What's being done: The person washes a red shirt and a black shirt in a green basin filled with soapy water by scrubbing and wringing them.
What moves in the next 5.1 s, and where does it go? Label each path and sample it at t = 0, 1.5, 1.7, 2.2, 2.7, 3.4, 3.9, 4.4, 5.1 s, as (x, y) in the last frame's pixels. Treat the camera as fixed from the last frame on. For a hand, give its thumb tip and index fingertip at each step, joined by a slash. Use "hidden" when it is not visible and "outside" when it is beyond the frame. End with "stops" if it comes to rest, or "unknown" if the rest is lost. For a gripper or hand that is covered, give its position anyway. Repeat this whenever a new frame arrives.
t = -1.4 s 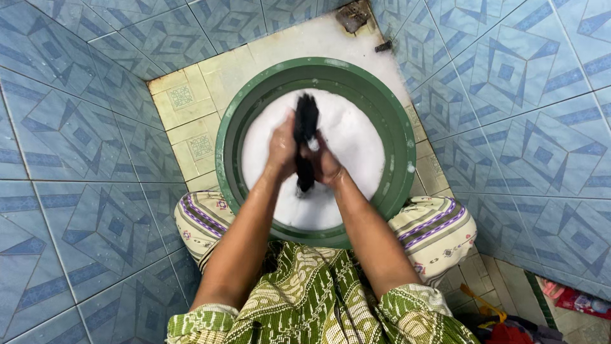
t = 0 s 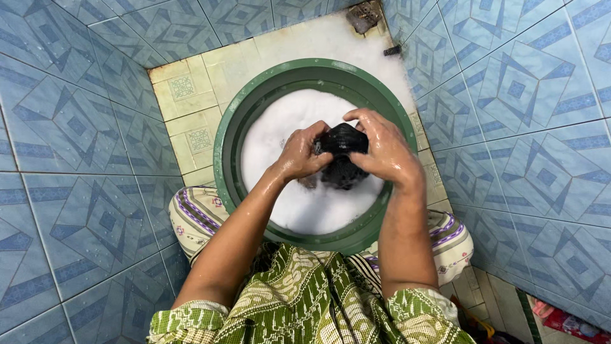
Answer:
black shirt: (342, 148) (318, 176) (315, 178) (330, 158) (314, 175) (324, 131) (314, 152) (310, 168) (298, 158)
left hand: (326, 158)/(325, 140) (309, 188)/(302, 169) (308, 189)/(301, 164) (320, 157)/(319, 132) (301, 188)/(295, 165) (302, 108)/(306, 96) (302, 131)/(305, 122) (314, 142)/(310, 139) (289, 126)/(280, 137)
right hand: (354, 155)/(351, 121) (327, 189)/(325, 181) (326, 186)/(320, 174) (346, 151)/(340, 134) (325, 183)/(323, 174) (373, 188)/(367, 157) (359, 152)/(317, 146) (309, 186)/(294, 173) (296, 178)/(307, 144)

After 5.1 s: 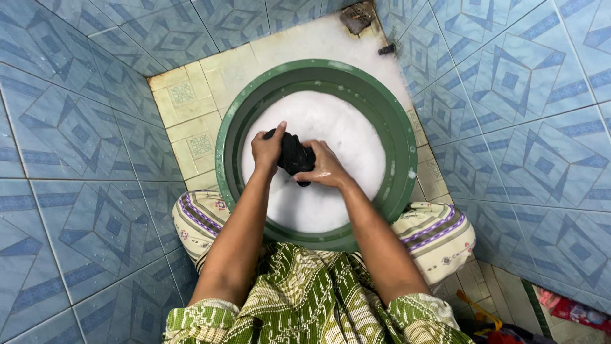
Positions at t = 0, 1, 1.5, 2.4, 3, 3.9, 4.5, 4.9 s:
black shirt: (295, 156) (318, 165) (323, 148) (330, 151) (312, 174) (316, 195) (343, 144) (318, 126)
left hand: (285, 124)/(277, 136) (307, 185)/(294, 167) (318, 165)/(308, 135) (315, 166)/(317, 150) (306, 190)/(300, 163) (309, 194)/(302, 172) (341, 157)/(338, 141) (298, 132)/(294, 122)
right hand: (294, 176)/(304, 142) (315, 159)/(319, 148) (326, 149)/(333, 135) (351, 165)/(344, 135) (319, 184)/(321, 178) (323, 193)/(324, 186) (330, 169)/(328, 145) (341, 159)/(336, 148)

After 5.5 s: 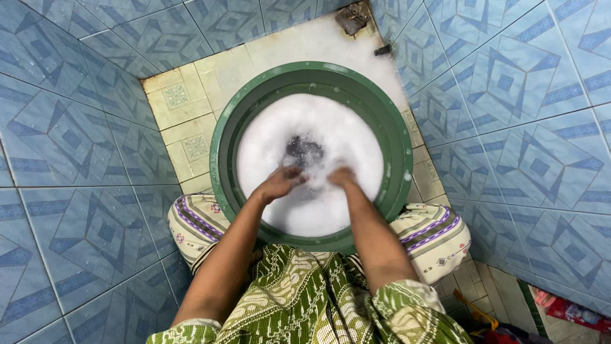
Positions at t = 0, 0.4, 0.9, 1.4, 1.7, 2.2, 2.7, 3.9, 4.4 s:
black shirt: (305, 155) (316, 155) (310, 150) (313, 174) (301, 157) (317, 156) (309, 172) (311, 170) (314, 157)
left hand: (307, 179)/(301, 172) (313, 143)/(325, 140) (309, 135)/(322, 145) (314, 148)/(321, 153) (311, 154)/(310, 162) (310, 141)/(322, 150) (298, 134)/(319, 143) (307, 146)/(313, 167) (308, 135)/(312, 147)
right hand: (328, 179)/(331, 167) (300, 188)/(311, 183) (291, 178)/(292, 178) (345, 127)/(320, 131) (302, 125)/(312, 132) (342, 125)/(327, 130) (310, 142)/(318, 127) (335, 114)/(316, 119) (326, 125)/(305, 138)

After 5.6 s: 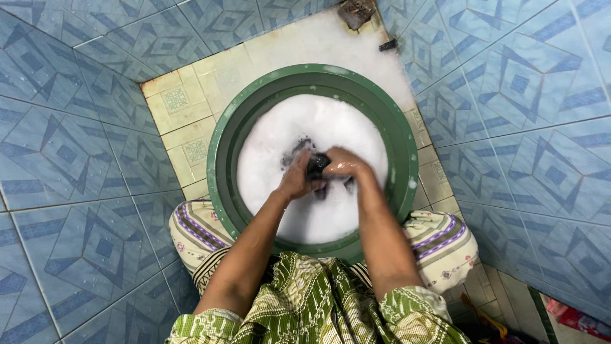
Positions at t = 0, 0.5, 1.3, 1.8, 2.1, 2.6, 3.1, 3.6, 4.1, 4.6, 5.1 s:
black shirt: (318, 165) (323, 152) (328, 157) (331, 149) (320, 147) (306, 179) (309, 167) (293, 165) (297, 181) (311, 173) (310, 166)
left hand: (316, 181)/(310, 155) (315, 160)/(312, 144) (328, 188)/(307, 132) (301, 128)/(287, 104) (301, 124)/(306, 115) (281, 168)/(303, 128) (315, 143)/(300, 142) (295, 147)/(290, 122) (292, 169)/(307, 152) (321, 159)/(319, 157) (317, 149)/(302, 138)
right hand: (326, 174)/(327, 167) (334, 157)/(331, 142) (341, 169)/(330, 145) (385, 196)/(369, 174) (375, 161)/(337, 132) (342, 197)/(293, 165) (299, 186)/(299, 175) (307, 174)/(309, 158) (304, 204)/(288, 195) (290, 190)/(296, 179) (302, 185)/(311, 167)

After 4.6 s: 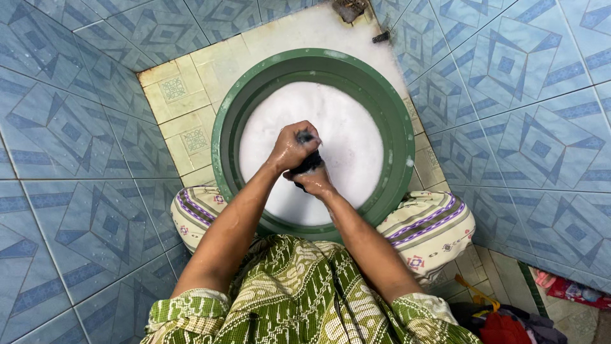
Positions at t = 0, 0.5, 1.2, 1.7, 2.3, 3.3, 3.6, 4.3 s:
black shirt: (306, 159) (306, 151) (340, 153) (357, 139) (367, 160) (346, 152) (335, 180) (391, 156)
left hand: (317, 143)/(315, 141) (313, 133)/(297, 123) (311, 158)/(323, 152) (302, 130)/(306, 108) (393, 168)/(394, 130) (350, 139)/(335, 105) (341, 120)/(316, 113) (367, 181)/(374, 161)
right hand: (286, 177)/(292, 166) (298, 171)/(307, 154) (366, 166)/(354, 150) (400, 185)/(370, 162) (358, 168)/(348, 148) (330, 164)/(348, 134) (365, 188)/(325, 162) (386, 178)/(393, 144)

